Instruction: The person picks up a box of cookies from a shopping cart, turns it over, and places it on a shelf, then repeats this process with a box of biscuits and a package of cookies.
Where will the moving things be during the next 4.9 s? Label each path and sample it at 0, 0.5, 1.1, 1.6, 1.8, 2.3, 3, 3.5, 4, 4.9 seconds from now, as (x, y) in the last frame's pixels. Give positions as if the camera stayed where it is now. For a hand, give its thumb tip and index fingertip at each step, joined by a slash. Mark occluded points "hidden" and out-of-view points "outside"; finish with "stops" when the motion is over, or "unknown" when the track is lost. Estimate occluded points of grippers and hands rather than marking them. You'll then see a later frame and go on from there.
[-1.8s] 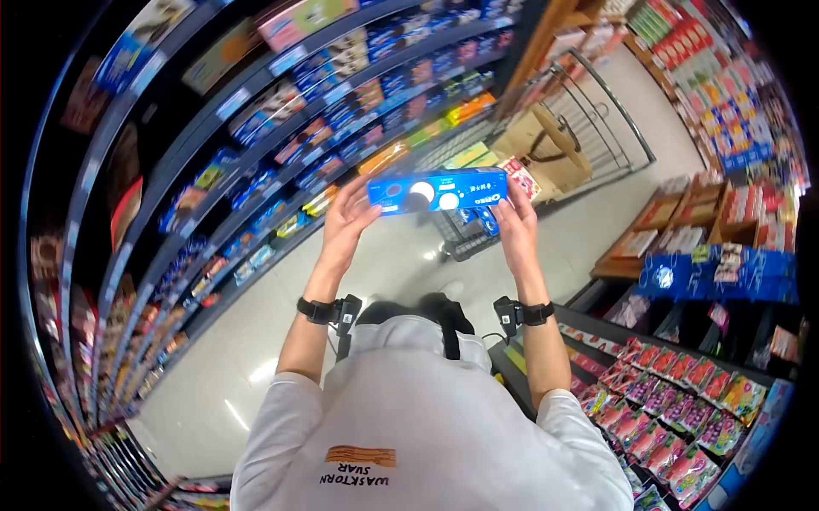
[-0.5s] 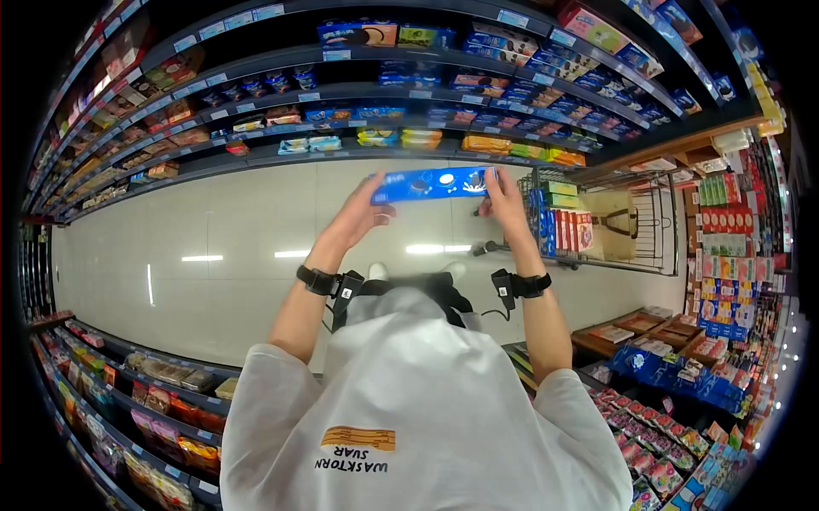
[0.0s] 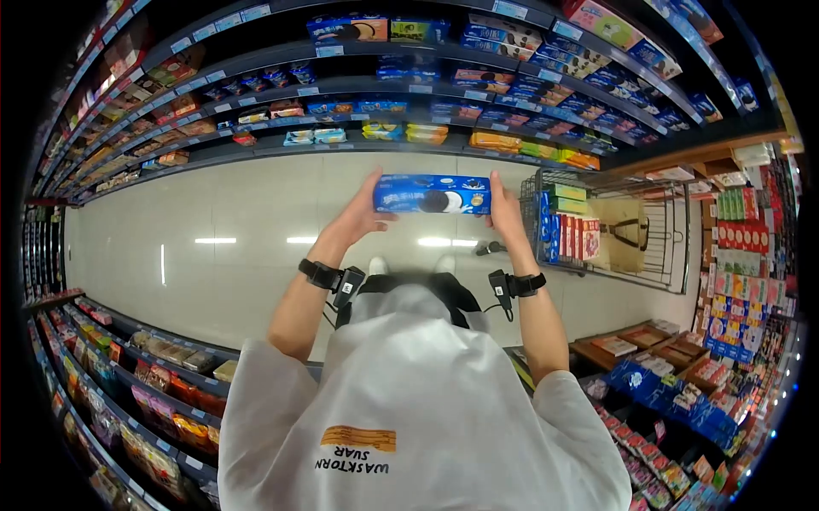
blue Oreo cookie box: (433, 195) (442, 159) (401, 117) (408, 89) (409, 78) stops
left hand: (380, 168)/(399, 189) (398, 148)/(400, 153) (353, 101)/(359, 115) (367, 85)/(368, 91) (375, 75)/(377, 79) (383, 64)/(376, 66) (380, 69)/(375, 70) (366, 138)/(369, 137) (415, 198)/(421, 196) (553, 229)/(548, 228)
right hand: (495, 172)/(481, 197) (494, 146)/(482, 155) (452, 109)/(447, 121) (442, 86)/(440, 91) (439, 77)/(435, 78) (437, 69)/(437, 69) (431, 73)/(435, 69) (430, 140)/(435, 137) (477, 226)/(476, 222) (572, 274)/(569, 268)

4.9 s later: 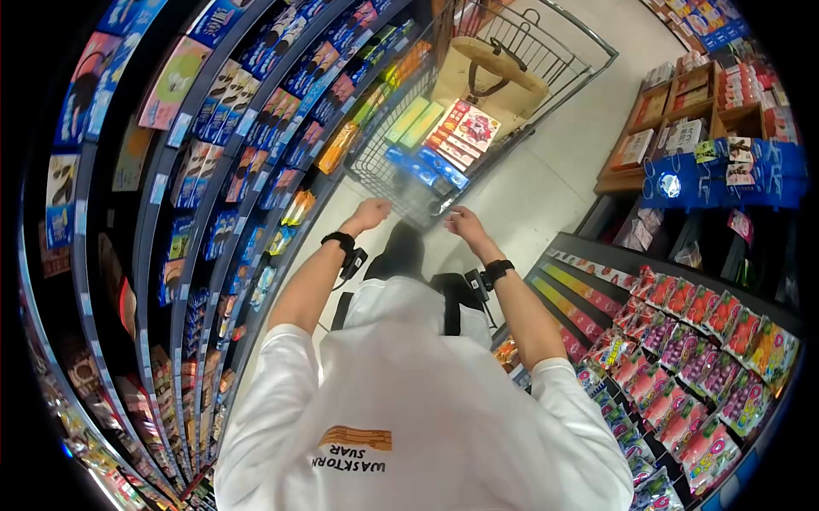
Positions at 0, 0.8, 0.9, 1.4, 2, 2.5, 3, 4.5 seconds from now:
blue Oreo cookie box: (416, 171) (413, 171) (413, 172) (411, 163) (386, 184) (282, 289) (232, 334) (208, 280)
left hand: (388, 208)/(390, 206) (393, 166)/(383, 155) (401, 159)/(391, 153) (398, 159)/(392, 156) (339, 180)/(341, 180) (251, 306)/(254, 300) (217, 354)/(220, 350) (209, 295)/(206, 296)
right hand: (451, 215)/(448, 207) (431, 189)/(433, 193) (432, 193)/(439, 198) (426, 169)/(432, 174) (429, 193)/(432, 191) (311, 273)/(321, 273) (245, 317)/(255, 311) (210, 275)/(214, 258)

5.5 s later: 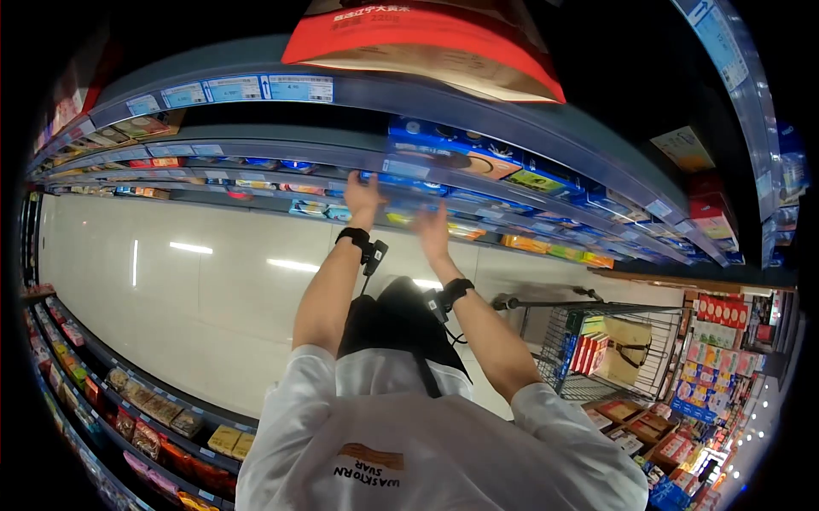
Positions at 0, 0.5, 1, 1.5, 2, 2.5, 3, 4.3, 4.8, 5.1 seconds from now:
blue Oreo cookie box: (568, 353) (568, 353) (568, 353) (568, 353) (568, 353) (568, 355) (561, 353) (615, 397) (528, 401) (417, 394)
left hand: (377, 172)/(365, 171) (368, 210)/(359, 205) (461, 348)/(459, 342) (559, 394)/(553, 385) (602, 369)/(597, 363) (578, 346)/(573, 335) (560, 343)/(556, 329) (630, 388)/(618, 380) (512, 423)/(495, 403) (380, 424)/(365, 395)
right hand: (419, 213)/(440, 197) (476, 274)/(482, 252) (519, 381)/(518, 371) (559, 427)/(559, 419) (579, 381)/(576, 377) (567, 370)/(563, 373) (573, 368)/(567, 368) (629, 417)/(624, 407) (564, 411)/(559, 398) (465, 403)/(460, 388)

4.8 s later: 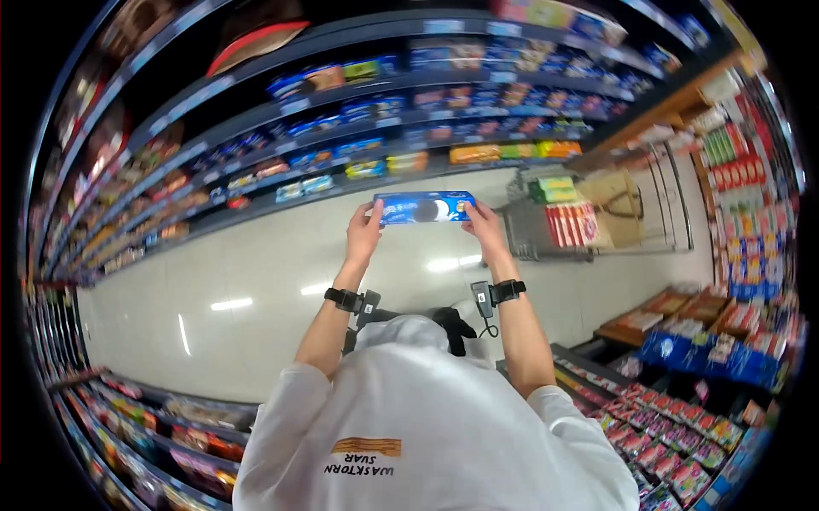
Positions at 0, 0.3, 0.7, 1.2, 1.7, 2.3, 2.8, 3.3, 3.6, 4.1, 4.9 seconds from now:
blue Oreo cookie box: (424, 208) (320, 219) (293, 203) (303, 150) (307, 124) (318, 126) (317, 124) (314, 120) (317, 123) (310, 119) hidden
left hand: (381, 204)/(377, 206) (275, 219)/(278, 218) (253, 213)/(258, 213) (268, 166)/(269, 170) (278, 130)/(282, 134) (292, 128)/(293, 133) (292, 127)/(291, 133) (298, 125)/(301, 118) (303, 128)/(303, 126) (297, 126)/(299, 122) (413, 195)/(417, 193)
right hand: (465, 205)/(463, 201) (350, 209)/(354, 210) (312, 187)/(320, 185) (326, 137)/(329, 138) (329, 119)/(329, 122) (333, 120)/(336, 122) (325, 135)/(336, 128) (325, 128)/(318, 113) (324, 124)/(318, 109) (316, 123)/(310, 108) (461, 229)/(458, 230)

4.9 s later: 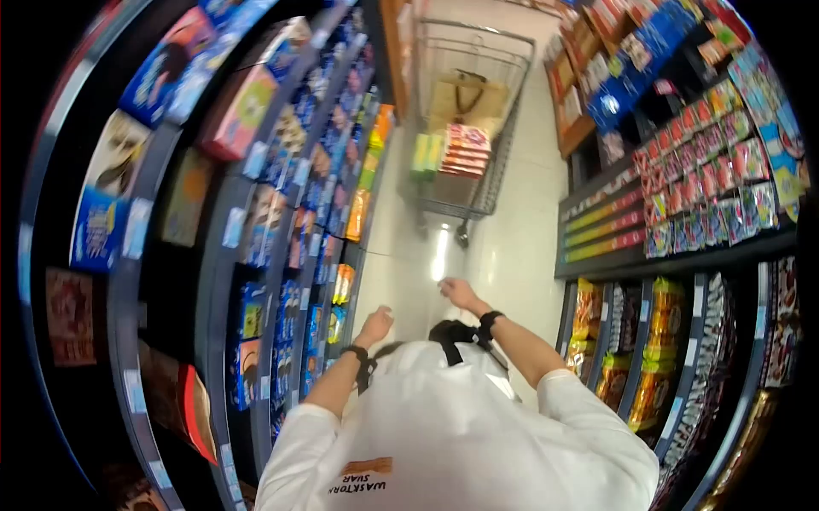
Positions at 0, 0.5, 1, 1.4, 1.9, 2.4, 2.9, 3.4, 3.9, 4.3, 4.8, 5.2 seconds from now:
green and yellow biscuit box: (434, 153) (434, 153) (434, 153) (434, 153) (433, 151) (434, 153) (434, 138) (451, 158) (426, 267) (359, 258) (261, 239) (246, 239)
left hand: (391, 316)/(390, 310) (444, 230)/(446, 231) (447, 174)/(447, 177) (436, 163)/(429, 162) (436, 161)/(422, 156) (440, 159)/(428, 161) (437, 128)/(424, 132) (413, 164)/(411, 166) (411, 313)/(396, 308) (341, 305)/(311, 313) (224, 276)/(209, 284) (204, 277)/(191, 282)
right hand: (441, 284)/(439, 284) (492, 224)/(486, 228) (491, 158)/(488, 163) (463, 143)/(462, 146) (471, 176)/(470, 178) (472, 167)/(471, 168) (488, 156)/(484, 155) (474, 104)/(458, 116) (435, 203)/(426, 224) (370, 206)/(361, 207) (262, 172)/(255, 169) (249, 194)/(236, 179)

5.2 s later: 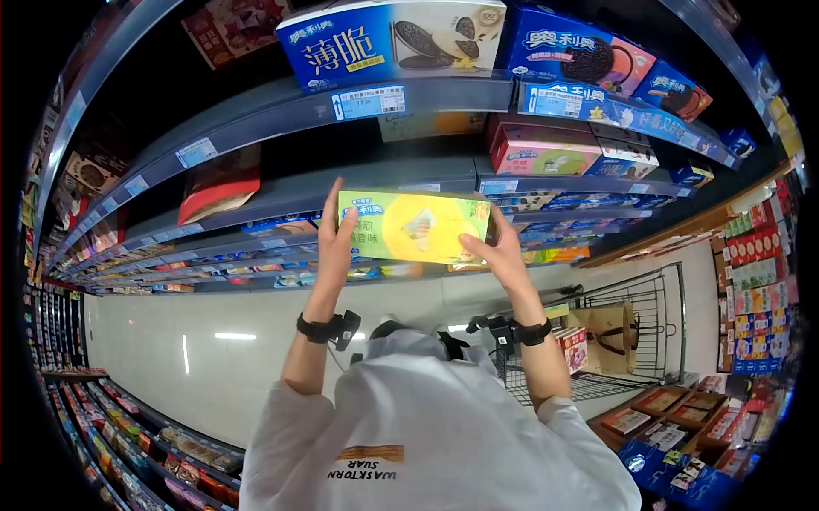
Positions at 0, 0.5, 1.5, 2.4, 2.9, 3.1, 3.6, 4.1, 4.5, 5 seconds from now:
green and yellow biscuit box: (413, 227) (419, 255) (397, 185) (422, 142) (427, 136) (429, 136) (428, 135) (436, 141) (436, 138) (444, 141)
left hand: (355, 209)/(344, 184) (372, 201)/(396, 193) (384, 205)/(364, 173) (390, 162)/(373, 157) (397, 151)/(379, 131) (399, 150)/(383, 131) (404, 147)/(385, 116) (429, 146)/(440, 95) (420, 140)/(437, 93) (441, 136)/(442, 96)
right hand: (463, 237)/(475, 199) (439, 262)/(432, 204) (417, 194)/(418, 146) (439, 165)/(442, 125) (445, 160)/(450, 118) (447, 158)/(452, 119) (449, 155)/(456, 116) (452, 169)/(459, 130) (455, 178)/(465, 141) (464, 190)/(472, 154)

